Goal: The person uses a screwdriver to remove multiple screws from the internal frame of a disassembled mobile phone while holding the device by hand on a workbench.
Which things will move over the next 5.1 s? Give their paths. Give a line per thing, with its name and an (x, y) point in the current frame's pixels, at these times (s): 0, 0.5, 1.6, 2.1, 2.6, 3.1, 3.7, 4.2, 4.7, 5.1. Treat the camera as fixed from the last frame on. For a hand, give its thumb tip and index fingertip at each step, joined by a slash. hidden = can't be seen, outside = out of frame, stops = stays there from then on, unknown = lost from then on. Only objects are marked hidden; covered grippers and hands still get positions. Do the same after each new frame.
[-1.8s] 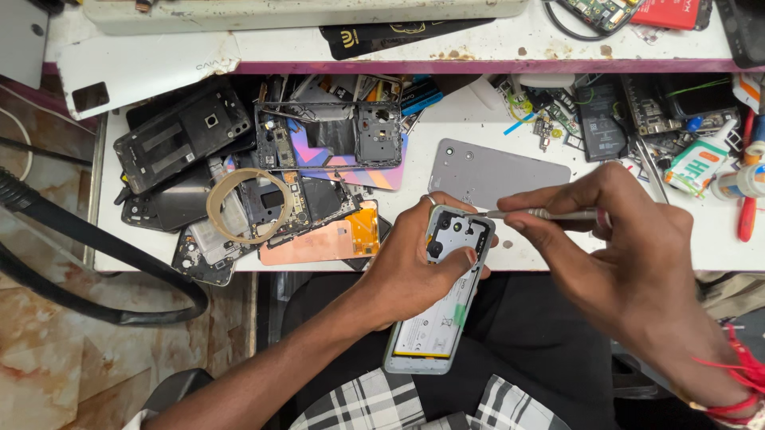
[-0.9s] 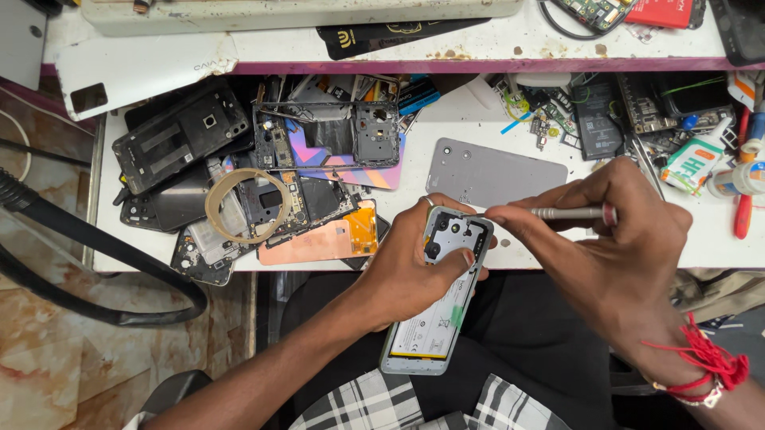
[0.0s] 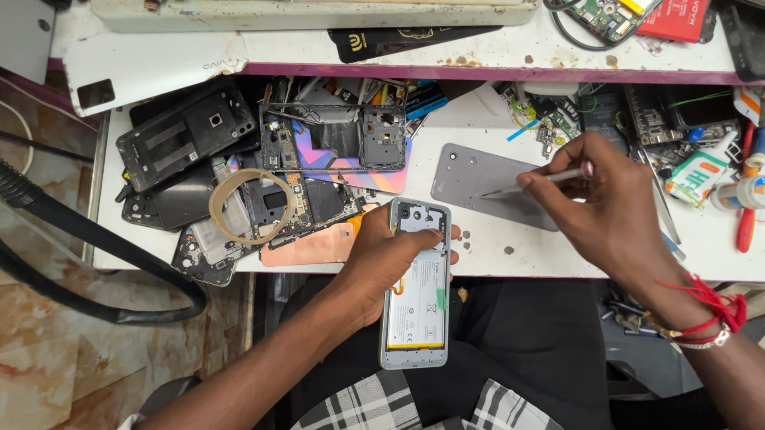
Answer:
opened smartphone with exposed battery: (417, 284) (420, 287) (430, 287) (435, 291) stops
silver screwdriver with red cap: (533, 183) (537, 175) (542, 190) (537, 196) (537, 198) (536, 199) (543, 212) (543, 217) (530, 233) (525, 233)
left hand: (436, 234)/(444, 218) (443, 238)/(449, 220) (455, 235)/(464, 218) (464, 243)/(471, 229) (464, 242)/(473, 228) (458, 218)/(473, 222) (464, 227)/(473, 218) (462, 228)/(473, 219) (462, 226)/(470, 222) (468, 249)/(471, 225)
right hand: (529, 180)/(554, 175) (535, 167)/(558, 164) (545, 177)/(564, 176) (538, 185)/(558, 181) (534, 188)/(554, 181) (534, 190)/(556, 184) (533, 204)/(565, 192) (531, 211)/(567, 200) (512, 237)/(553, 226) (504, 244)/(529, 225)

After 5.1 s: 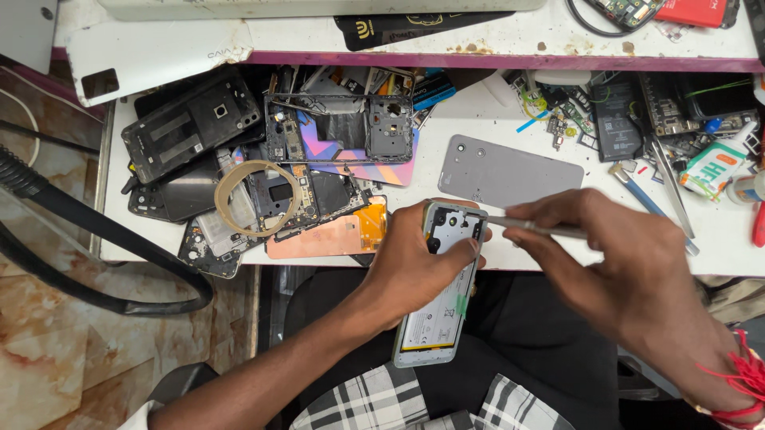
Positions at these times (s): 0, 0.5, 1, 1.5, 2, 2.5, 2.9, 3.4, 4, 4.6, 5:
silver screwdriver with red cap: (535, 226) (541, 219) (530, 206) (525, 213) (546, 190) (529, 182) (533, 177) (537, 175) (554, 166) (549, 188) (534, 196)
left hand: (475, 243)/(479, 217) (468, 244)/(475, 223) (465, 245)/(472, 222) (471, 249)/(475, 224) (459, 238)/(464, 220) (457, 244)/(465, 229) (458, 246)/(465, 229) (461, 247)/(464, 228) (459, 246)/(463, 231) (466, 241)/(474, 224) (471, 248)/(476, 224)
right hand: (513, 237)/(540, 218) (523, 217)/(559, 205) (515, 230)/(551, 190) (492, 231)/(527, 201) (526, 193)/(560, 180) (522, 186)/(544, 176) (523, 179)/(545, 168) (529, 176)/(553, 165) (548, 160)/(571, 150) (542, 184)/(559, 173) (526, 196)/(543, 182)

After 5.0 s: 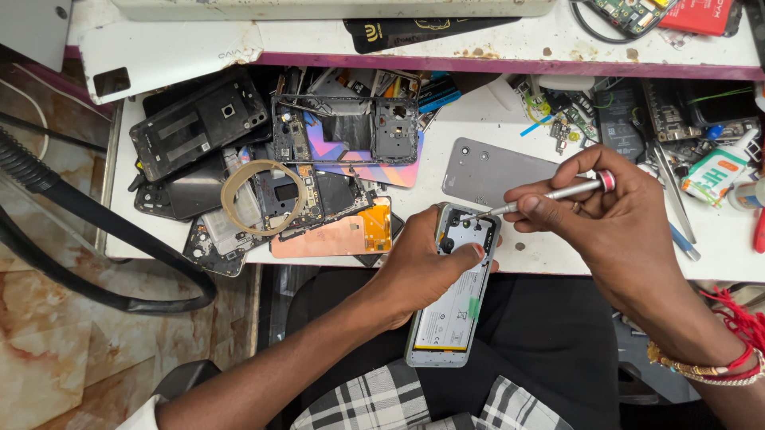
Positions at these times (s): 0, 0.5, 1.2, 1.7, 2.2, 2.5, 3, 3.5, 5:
opened smartphone with exposed battery: (452, 287) (454, 290) (454, 292) (454, 292) (450, 296) (448, 295) stops
silver screwdriver with red cap: (544, 198) (540, 200) (537, 202) (534, 214) (528, 234) (516, 240) (514, 244) (515, 244) (517, 235)
left hand: (479, 249)/(483, 225) (482, 254)/(484, 229) (482, 255)/(482, 234) (483, 252)/(486, 232) (475, 257)/(476, 238) (475, 256)/(478, 236) (476, 255)/(480, 234) (479, 265)/(484, 246) (475, 260)/(483, 248)
right hand: (535, 198)/(553, 184) (530, 200)/(547, 186) (526, 202)/(543, 186) (513, 221)/(536, 201) (498, 243)/(528, 232) (499, 247)/(507, 241) (491, 252)/(507, 247) (497, 253)/(508, 245) (503, 247)/(519, 239)

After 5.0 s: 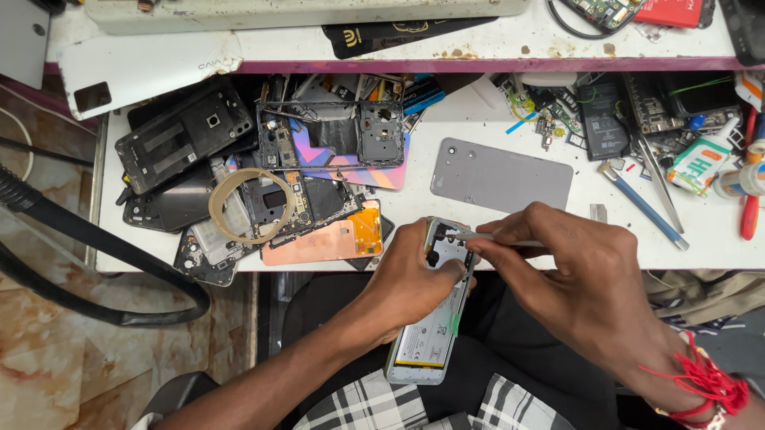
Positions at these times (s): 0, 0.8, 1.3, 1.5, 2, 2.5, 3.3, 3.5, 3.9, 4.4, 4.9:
opened smartphone with exposed battery: (432, 303) (427, 293) (428, 293) (428, 295) (431, 288) (434, 289) (442, 295) (443, 297) (445, 297) (443, 296) (440, 293)
silver screwdriver with red cap: (497, 239) (535, 192) (535, 192) (539, 190) (555, 207) (543, 224) (506, 251) (505, 251) (506, 250) (493, 262) (475, 277)
left hand: (461, 264)/(469, 251) (445, 250)/(450, 232) (447, 257)/(451, 236) (452, 237)/(455, 235) (411, 184)/(469, 224) (417, 190)/(481, 223) (430, 201)/(491, 230) (433, 204)/(492, 233) (434, 206)/(494, 235) (426, 206)/(483, 227) (422, 203)/(473, 222)
right hand: (485, 251)/(500, 242) (526, 197)/(542, 190) (528, 197)/(544, 191) (534, 195)/(550, 189) (549, 213)/(564, 207) (529, 233)/(544, 225) (505, 264)/(521, 253) (502, 262)/(518, 251) (503, 262)/(518, 251) (500, 284)/(502, 260) (479, 321)/(499, 288)

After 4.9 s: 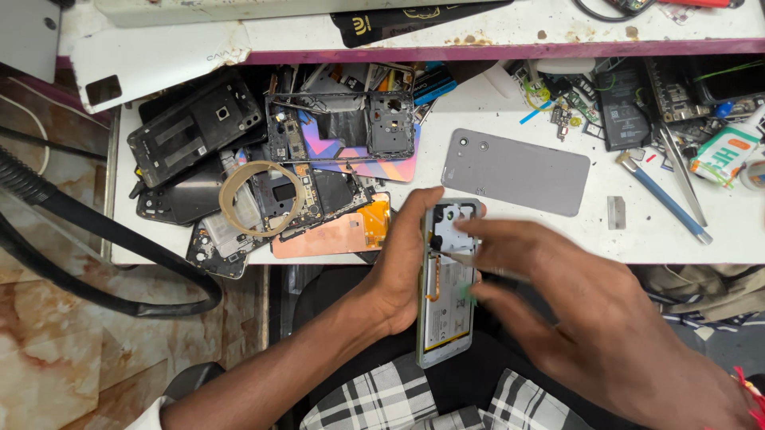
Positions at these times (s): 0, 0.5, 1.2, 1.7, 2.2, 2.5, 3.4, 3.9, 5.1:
opened smartphone with exposed battery: (449, 282) (446, 280) (440, 272) (448, 277) (446, 275) (448, 278) (459, 278) (470, 277) (455, 280)
silver screwdriver with red cap: (485, 265) (487, 263) (489, 249) (500, 244) (493, 253) (492, 258) (614, 177) (613, 177) (585, 213)
left hand: (432, 192)/(484, 211) (432, 184)/(482, 209) (415, 178)/(471, 199) (423, 187)/(477, 208) (419, 180)/(481, 201) (420, 186)/(477, 204) (426, 180)/(500, 201) (435, 176)/(512, 202) (418, 182)/(497, 203)
right hand: (490, 309)/(509, 275) (484, 285)/(495, 272) (480, 259)/(511, 248) (489, 245)/(524, 245) (485, 264)/(512, 250) (483, 269)/(509, 264) (618, 161)/(650, 171) (634, 158)/(639, 129) (555, 168)/(544, 174)

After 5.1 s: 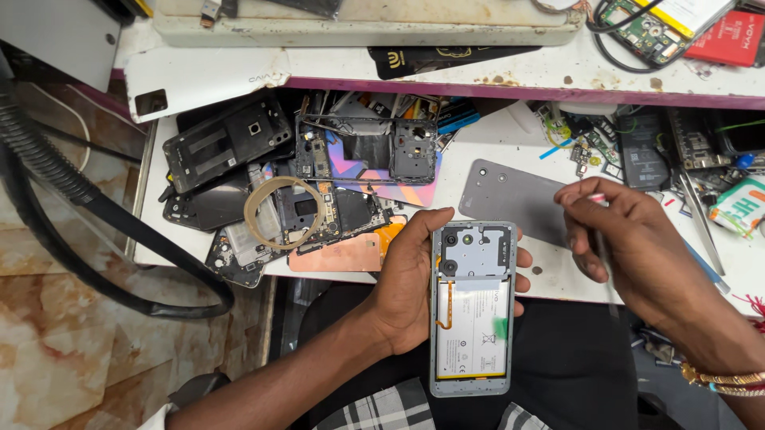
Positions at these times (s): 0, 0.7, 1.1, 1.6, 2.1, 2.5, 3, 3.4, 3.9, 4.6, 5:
opened smartphone with exposed battery: (473, 308) (483, 254) (571, 233) (511, 340) (462, 289) (457, 273) (457, 267) (452, 266) (451, 265) (455, 271) (460, 282)
silver screwdriver with red cap: (604, 251) (569, 278) (680, 234) (578, 241) (662, 206) (659, 201) (656, 202) (652, 205) (556, 223) (603, 193) (593, 194)
left hand: (443, 209)/(518, 235) (414, 179)/(483, 172) (430, 169)/(485, 217) (501, 236)/(569, 318) (435, 198)/(500, 240) (421, 179)/(492, 210) (423, 176)/(493, 199) (416, 178)/(482, 199) (422, 180)/(480, 198) (420, 177)/(487, 205) (427, 184)/(506, 216)
right hand: (575, 205)/(564, 210) (533, 310)/(535, 295) (653, 200)/(653, 194) (547, 255)/(547, 252) (686, 157)/(670, 151) (686, 165)/(673, 167) (675, 174)/(685, 175) (645, 202)/(691, 188) (554, 228)/(581, 216) (610, 189)/(638, 180) (607, 187)/(628, 177)

